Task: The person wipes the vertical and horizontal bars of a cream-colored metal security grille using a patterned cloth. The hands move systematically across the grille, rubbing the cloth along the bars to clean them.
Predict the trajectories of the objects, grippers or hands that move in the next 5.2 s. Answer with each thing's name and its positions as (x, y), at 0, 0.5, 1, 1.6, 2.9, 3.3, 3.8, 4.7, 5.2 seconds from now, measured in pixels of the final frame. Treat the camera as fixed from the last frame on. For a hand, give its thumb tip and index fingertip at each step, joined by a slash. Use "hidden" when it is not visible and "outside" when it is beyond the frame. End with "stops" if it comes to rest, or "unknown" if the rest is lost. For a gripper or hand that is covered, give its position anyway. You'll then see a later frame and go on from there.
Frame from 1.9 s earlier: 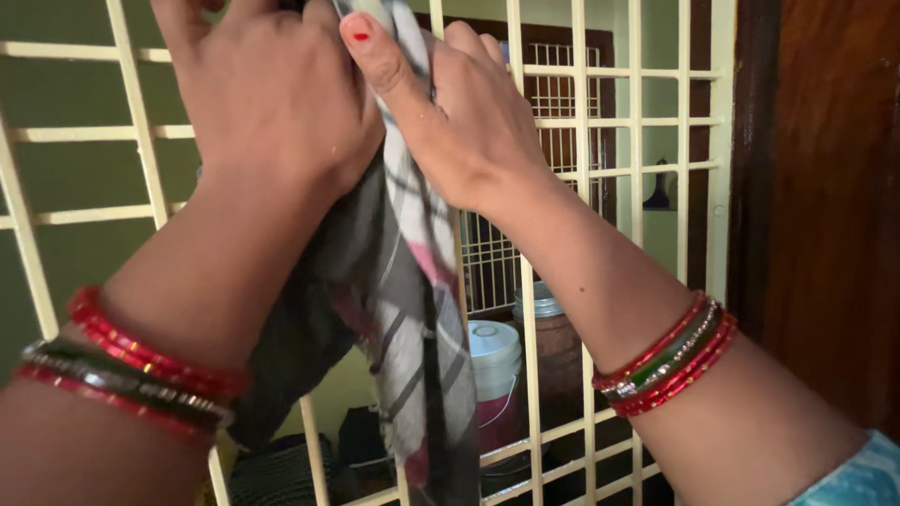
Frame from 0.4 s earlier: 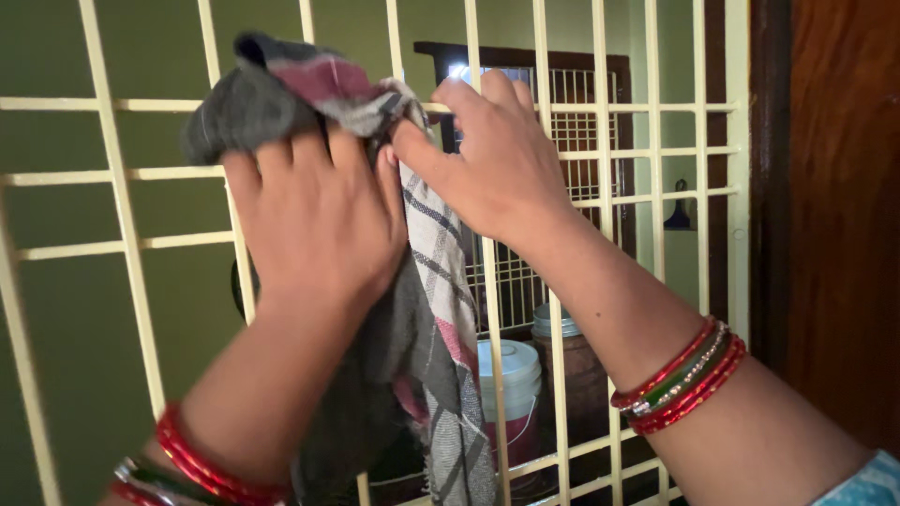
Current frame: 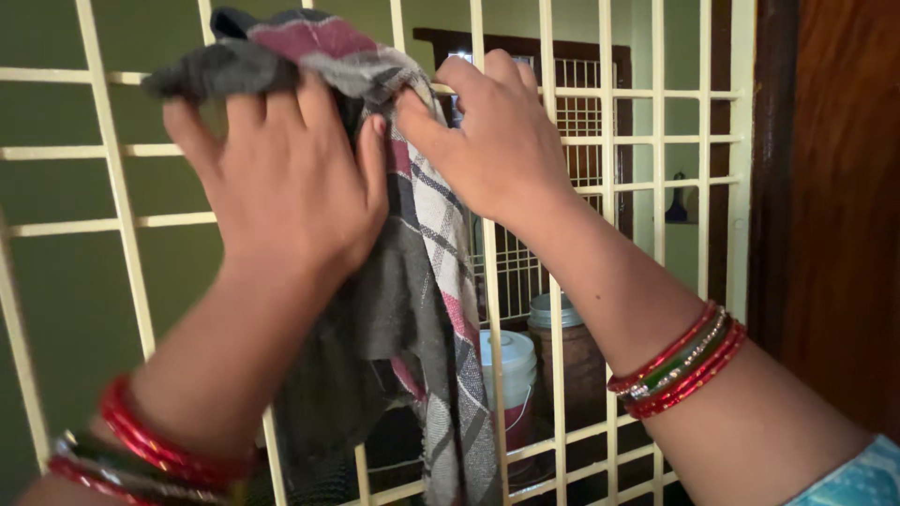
grey, white and pink plaid cloth: (397, 253) (397, 237) (392, 251) (406, 261) (409, 266) (496, 255) (444, 261) (406, 262) (427, 275)
left hand: (369, 107)/(292, 74) (364, 99)/(301, 94) (356, 78)/(301, 72) (358, 94)/(306, 76) (348, 83)/(329, 91) (370, 117)/(369, 101) (304, 94)/(259, 41) (238, 120)/(246, 41) (265, 105)/(274, 44)
right hand: (405, 108)/(445, 86) (410, 104)/(450, 88) (394, 122)/(450, 87) (406, 120)/(452, 91) (437, 130)/(466, 118) (486, 35)/(466, 34) (388, 103)/(385, 22) (349, 95)/(342, 47) (385, 120)/(373, 59)

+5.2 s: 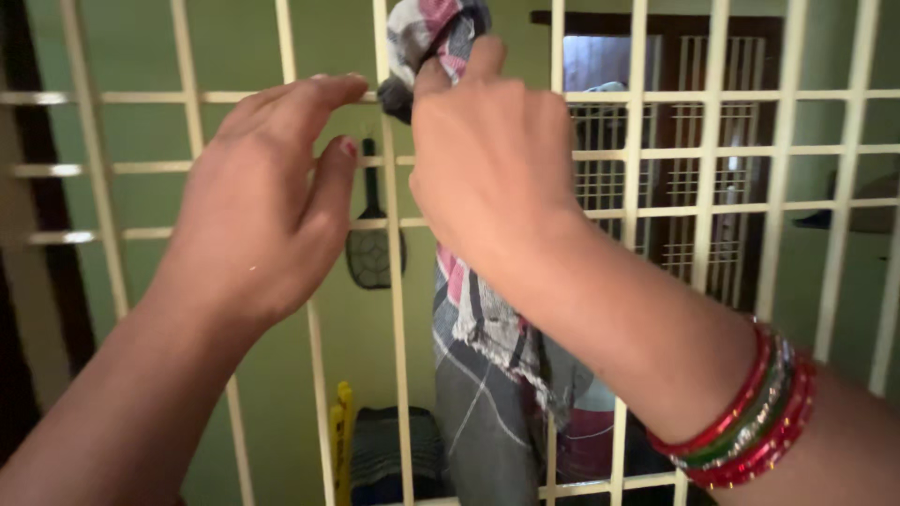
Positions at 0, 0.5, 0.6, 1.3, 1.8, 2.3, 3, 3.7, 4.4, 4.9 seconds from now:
grey, white and pink plaid cloth: (492, 302) (496, 297) (503, 319) (497, 317) (505, 332) (498, 341) (506, 345) (468, 302) (493, 338) (482, 334)
left hand: (341, 148)/(352, 85) (356, 158)/(379, 83) (353, 158)/(389, 87) (382, 136)/(351, 25) (386, 120)/(360, 103) (364, 93)/(348, 92) (360, 108)/(334, 7) (347, 87)/outside (322, 109)/(340, 27) (293, 132)/(290, 24)
right hand: (461, 144)/(453, 78) (458, 148)/(454, 93) (466, 168)/(464, 95) (431, 168)/(430, 121) (458, 171)/(427, 95) (446, 177)/(418, 90) (460, 195)/(408, 82) (415, 153)/(381, 48) (447, 202)/(386, 89) (433, 193)/(356, 68)

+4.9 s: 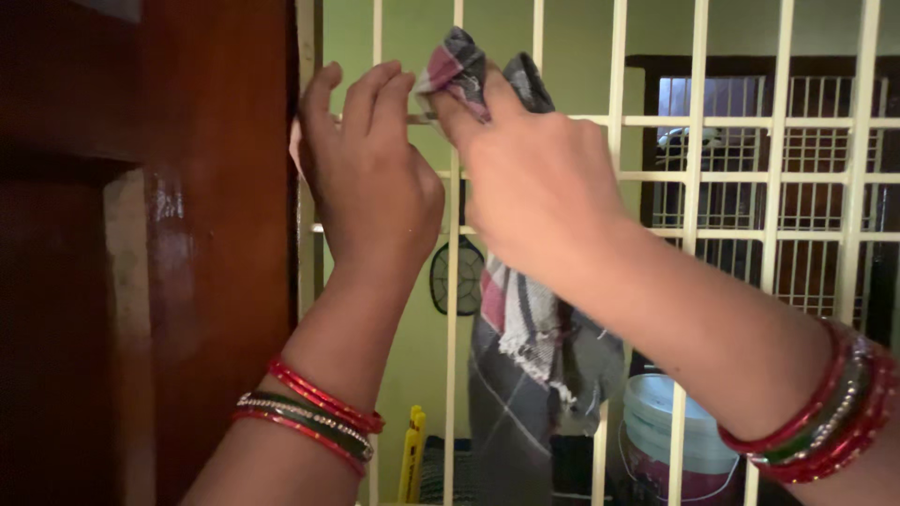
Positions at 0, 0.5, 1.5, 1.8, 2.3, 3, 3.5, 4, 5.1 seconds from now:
grey, white and pink plaid cloth: (532, 302) (538, 297) (530, 303) (513, 282) (526, 323) (531, 346) (573, 324) (571, 330) (601, 335)
left hand: (399, 144)/(405, 70) (417, 121)/(391, 53) (419, 122)/(389, 53) (429, 137)/(399, 75) (448, 146)/(410, 84) (443, 164)/(448, 109) (428, 170)/(442, 124) (473, 150)/(483, 80) (495, 148)/(487, 93)
right hand: (497, 190)/(447, 98) (486, 186)/(451, 132) (477, 183)/(441, 135) (469, 168)/(443, 114) (489, 205)/(454, 125) (507, 238)/(508, 108) (564, 203)/(537, 110) (559, 209)/(526, 139) (563, 200)/(536, 133)

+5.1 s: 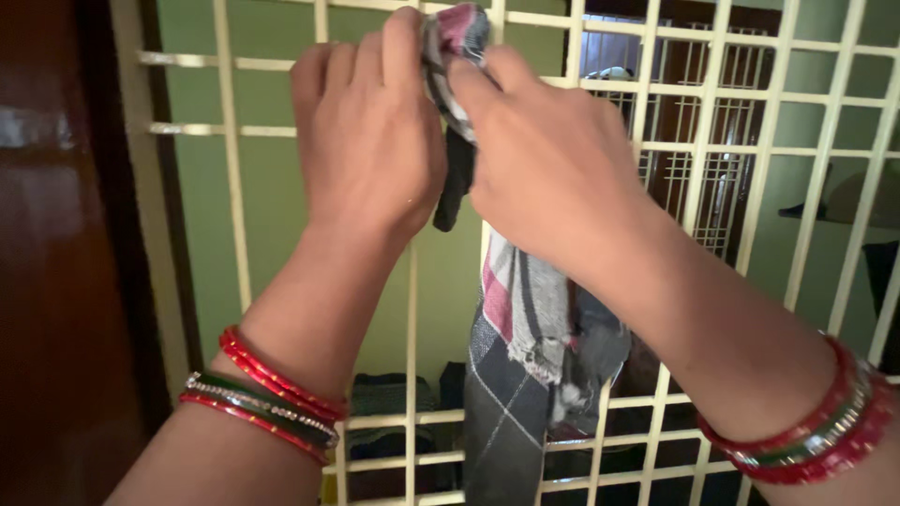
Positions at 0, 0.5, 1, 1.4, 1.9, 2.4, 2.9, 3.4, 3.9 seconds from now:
grey, white and pink plaid cloth: (527, 288) (553, 280) (504, 263) (524, 260) (528, 258) (529, 281) (535, 271) (571, 254) (544, 248)
left hand: (420, 83)/(409, 14) (397, 86)/(411, 45) (428, 68)/outside (446, 74)/outside (437, 79)/outside (424, 88)/(444, 19) (424, 91)/(445, 39) (423, 89)/(431, 63) (417, 95)/(413, 48)
right hand: (494, 147)/(466, 68) (552, 170)/(530, 47) (488, 130)/(478, 62) (488, 117)/(474, 52) (501, 126)/(476, 43) (522, 154)/(490, 61) (526, 137)/(497, 43) (581, 131)/(559, 66) (531, 116)/(512, 52)

